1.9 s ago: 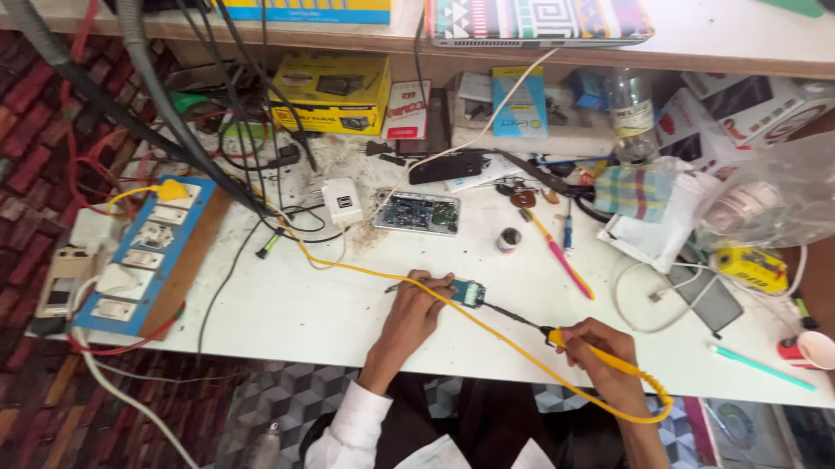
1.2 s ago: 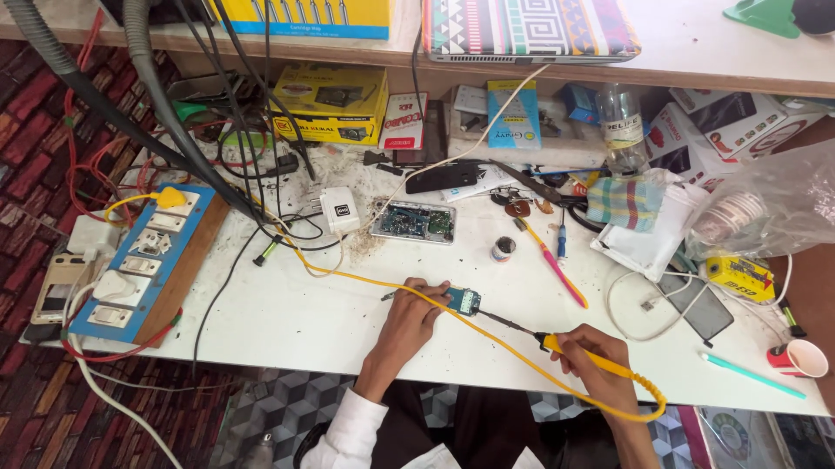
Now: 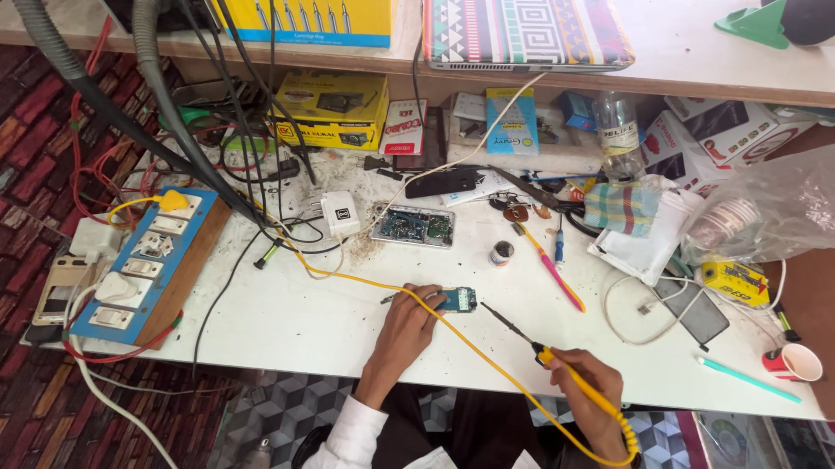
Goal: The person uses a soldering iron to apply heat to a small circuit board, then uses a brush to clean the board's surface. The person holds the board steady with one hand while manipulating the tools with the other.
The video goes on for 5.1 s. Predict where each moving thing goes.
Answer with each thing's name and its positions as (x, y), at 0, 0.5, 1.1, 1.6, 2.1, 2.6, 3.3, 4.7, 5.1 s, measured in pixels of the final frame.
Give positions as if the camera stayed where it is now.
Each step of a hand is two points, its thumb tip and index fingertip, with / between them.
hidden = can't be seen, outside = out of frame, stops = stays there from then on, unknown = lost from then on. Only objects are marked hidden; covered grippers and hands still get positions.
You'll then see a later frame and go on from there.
yellow soldering iron: (548, 357) (537, 361) (548, 312) (539, 318) (541, 328) (550, 336) (543, 334) (522, 359) (529, 360)
right hand: (554, 364)/(551, 353) (535, 366)/(538, 356) (543, 327)/(543, 305) (552, 346)/(530, 316) (551, 353)/(534, 327) (548, 356)/(549, 333) (556, 364)/(536, 332) (525, 367)/(530, 356) (535, 366)/(536, 355)

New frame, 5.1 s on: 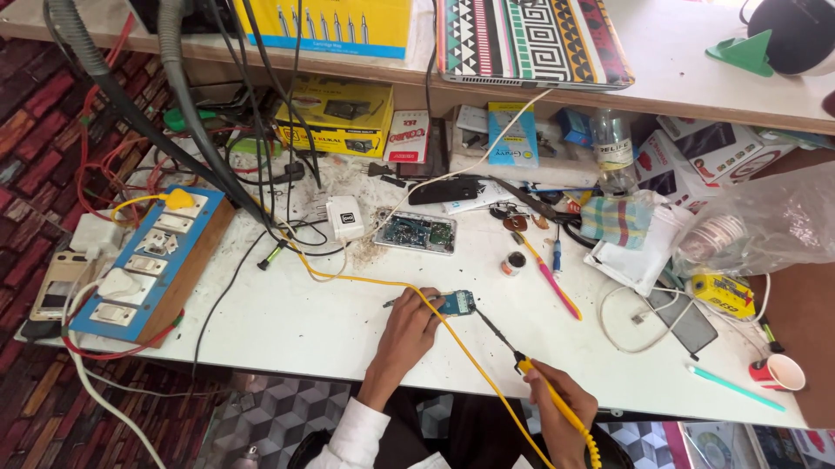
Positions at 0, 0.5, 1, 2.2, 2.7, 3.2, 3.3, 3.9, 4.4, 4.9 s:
yellow soldering iron: (527, 367) (531, 362) (497, 293) (487, 279) (485, 272) (485, 266) (484, 265) (485, 274) (527, 300) (516, 352)
right hand: (533, 373)/(534, 362) (537, 365)/(538, 356) (502, 296)/(501, 288) (494, 278)/(487, 277) (492, 271)/(485, 271) (490, 264)/(483, 264) (489, 263)/(482, 263) (483, 281)/(481, 269) (535, 306)/(533, 297) (520, 355)/(523, 347)

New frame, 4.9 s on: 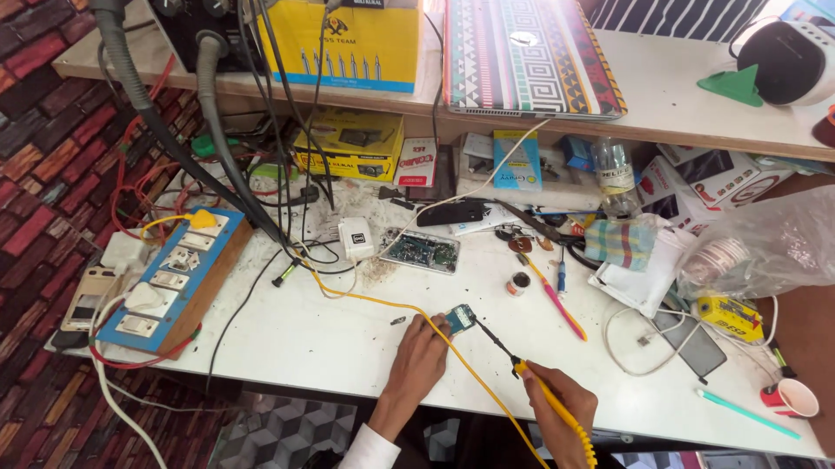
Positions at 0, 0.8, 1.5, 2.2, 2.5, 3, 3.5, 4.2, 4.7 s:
yellow soldering iron: (522, 369) (496, 368) (514, 374) (511, 375) (510, 372) (515, 380) (509, 379) (499, 380) (499, 378)
right hand: (526, 372)/(529, 364) (495, 374)/(497, 362) (521, 373)/(521, 372) (517, 380)/(518, 374) (517, 375)/(517, 372) (519, 380)/(522, 380) (514, 383)/(516, 379) (500, 385)/(503, 379) (501, 383)/(503, 383)

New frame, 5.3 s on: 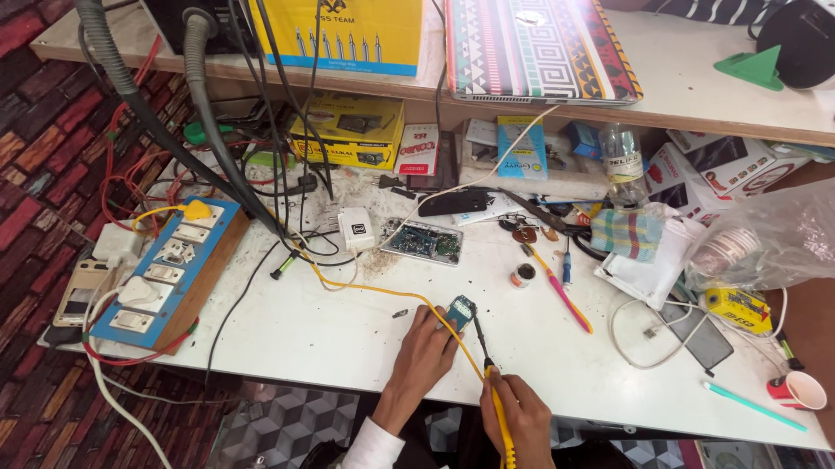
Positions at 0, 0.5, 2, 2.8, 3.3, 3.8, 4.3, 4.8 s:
yellow soldering iron: (491, 374) (497, 372) (536, 355) (551, 351) (555, 353) (555, 352) (562, 340) (558, 341)
right hand: (489, 382)/(492, 369) (497, 378)/(501, 373) (544, 355)/(537, 355) (560, 351)/(550, 348) (565, 350)/(555, 352) (566, 351)/(555, 349) (572, 333)/(562, 340) (567, 336)/(559, 340)

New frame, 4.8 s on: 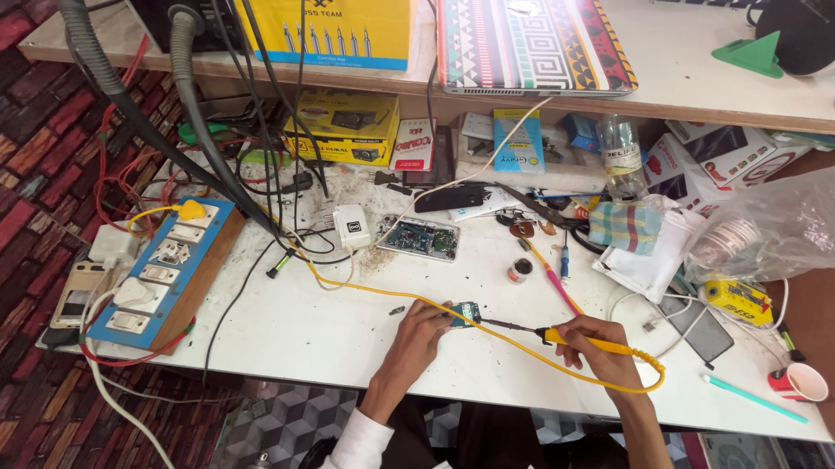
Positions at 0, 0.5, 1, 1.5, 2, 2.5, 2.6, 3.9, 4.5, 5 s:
yellow soldering iron: (555, 336) (555, 335) (562, 333) (559, 336) (554, 341) (543, 369) (545, 372) (548, 372) (540, 379) (533, 378)
right hand: (564, 331)/(556, 336) (566, 331)/(556, 336) (574, 327)/(564, 336) (569, 328)/(558, 338) (564, 336)/(555, 341) (551, 372)/(546, 362) (554, 375)/(549, 366) (558, 372)/(550, 368) (550, 379)/(544, 374) (543, 381)/(538, 375)

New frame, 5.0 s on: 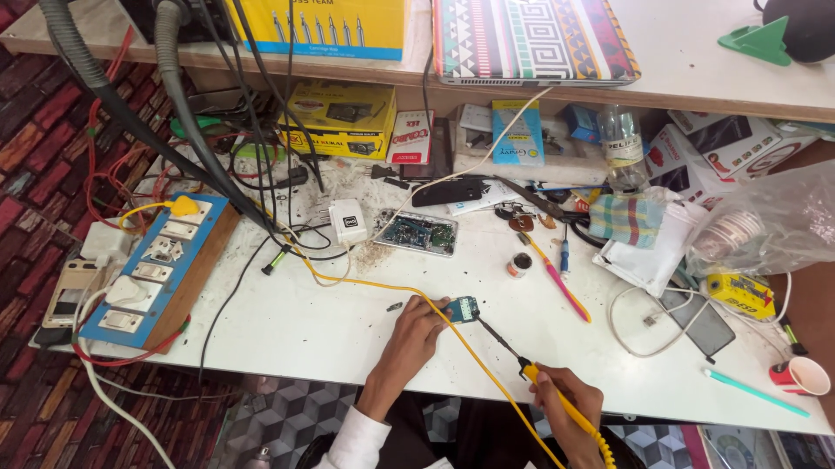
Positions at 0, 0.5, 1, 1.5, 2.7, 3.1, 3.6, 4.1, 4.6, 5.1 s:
yellow soldering iron: (532, 373) (530, 376) (520, 375) (509, 380) (505, 380) stops
right hand: (542, 375)/(537, 369) (541, 377)/(538, 370) (526, 380)/(526, 370) (511, 387)/(511, 377) (508, 387)/(509, 375) (502, 386)/(505, 373) (501, 390)/(504, 376) stops

